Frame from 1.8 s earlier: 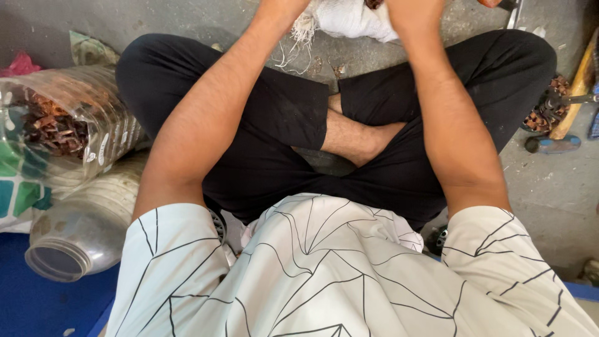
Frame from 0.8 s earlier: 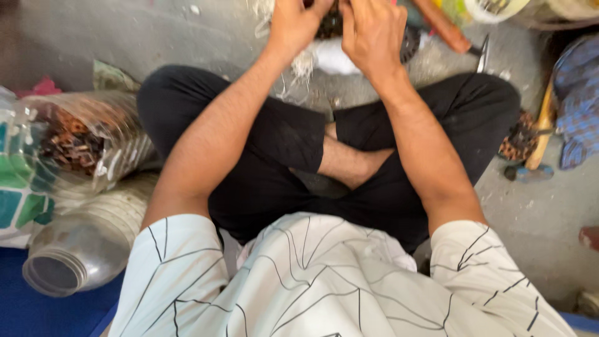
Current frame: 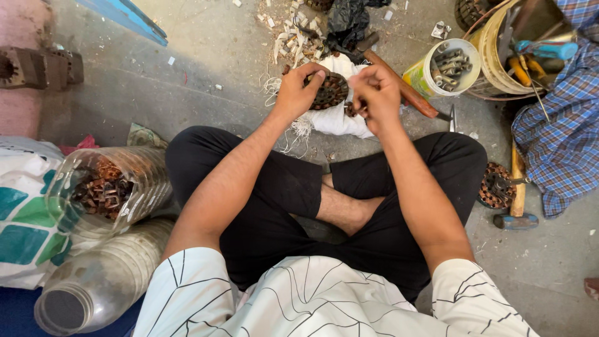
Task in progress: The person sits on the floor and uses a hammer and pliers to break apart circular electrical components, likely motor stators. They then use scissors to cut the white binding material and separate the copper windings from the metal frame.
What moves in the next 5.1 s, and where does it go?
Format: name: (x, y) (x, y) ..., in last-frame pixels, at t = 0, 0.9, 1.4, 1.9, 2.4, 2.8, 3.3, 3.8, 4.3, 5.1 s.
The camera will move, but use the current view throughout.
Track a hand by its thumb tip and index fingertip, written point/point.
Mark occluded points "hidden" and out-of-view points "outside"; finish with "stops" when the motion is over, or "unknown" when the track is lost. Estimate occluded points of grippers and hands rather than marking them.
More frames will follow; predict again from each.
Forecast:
round motor stator with copper windings: (328, 90) (328, 87) (334, 84) (343, 80) (351, 77) (356, 78) (345, 81) (347, 83) (329, 82) (322, 92)
handful of cut copper winding pieces: hidden (376, 115) (382, 81) (320, 62) (220, 50) (229, 82) stops
left hand: (322, 73)/(323, 71) (321, 70)/(321, 67) (332, 92)/(326, 67) (347, 91)/(340, 77) (348, 89)/(347, 65) (349, 91)/(352, 68) (351, 96)/(341, 65) (351, 91)/(344, 71) (327, 63)/(322, 62) (307, 66)/(315, 72)
right hand: (353, 80)/(361, 79) (362, 96)/(361, 91) (395, 66)/(391, 57) (323, 22)/(319, 38) (217, 57)/(225, 56) (233, 35)/(231, 40) (259, 98)/(237, 51) (232, 38)/(228, 31) (363, 99)/(366, 96) (343, 112)/(347, 85)

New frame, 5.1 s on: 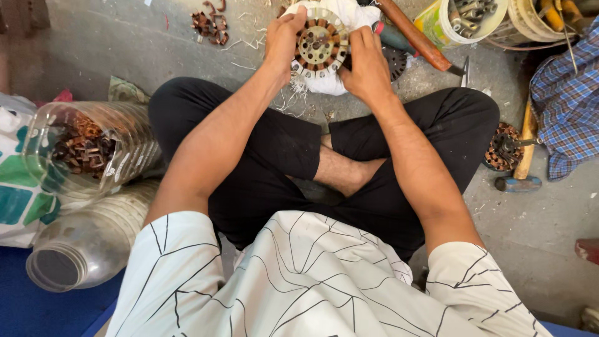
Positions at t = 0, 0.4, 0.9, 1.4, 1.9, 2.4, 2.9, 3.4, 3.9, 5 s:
small bunch of copper winding scraps: (347, 61) (344, 60) (338, 58) (338, 59) (339, 61) (358, 60) (345, 59) (365, 55) (391, 50) (390, 55)
left hand: (301, 10)/(311, 19) (293, 14)/(295, 21) (296, 13)/(295, 21) (296, 13)/(296, 19) (296, 13)/(295, 20) (299, 16)/(292, 18) (297, 18)/(291, 20) (297, 19)/(295, 25) (299, 25)/(295, 31) (300, 28)/(295, 34)
right hand: (341, 69)/(347, 36) (338, 68)/(343, 52) (338, 64)/(338, 53) (333, 67)/(335, 45) (338, 64)/(338, 56) (363, 58)/(366, 48) (337, 69)/(346, 59) (363, 54)/(367, 50) (406, 39)/(402, 32) (396, 32)/(391, 42)

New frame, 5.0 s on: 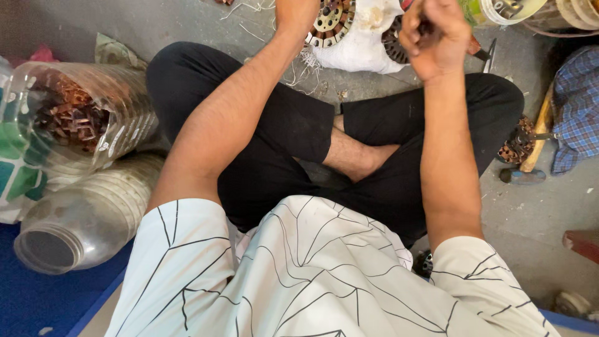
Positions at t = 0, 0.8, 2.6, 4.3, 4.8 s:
round motor stator with copper windings: (328, 14) (330, 13) outside (373, 13) (376, 15)
small bunch of copper winding scraps: (426, 30) (391, 34) outside stops
left hand: outside outside outside outside (369, 9)/(369, 3)
right hand: (435, 1)/(427, 14) (385, 40)/(385, 28) unknown

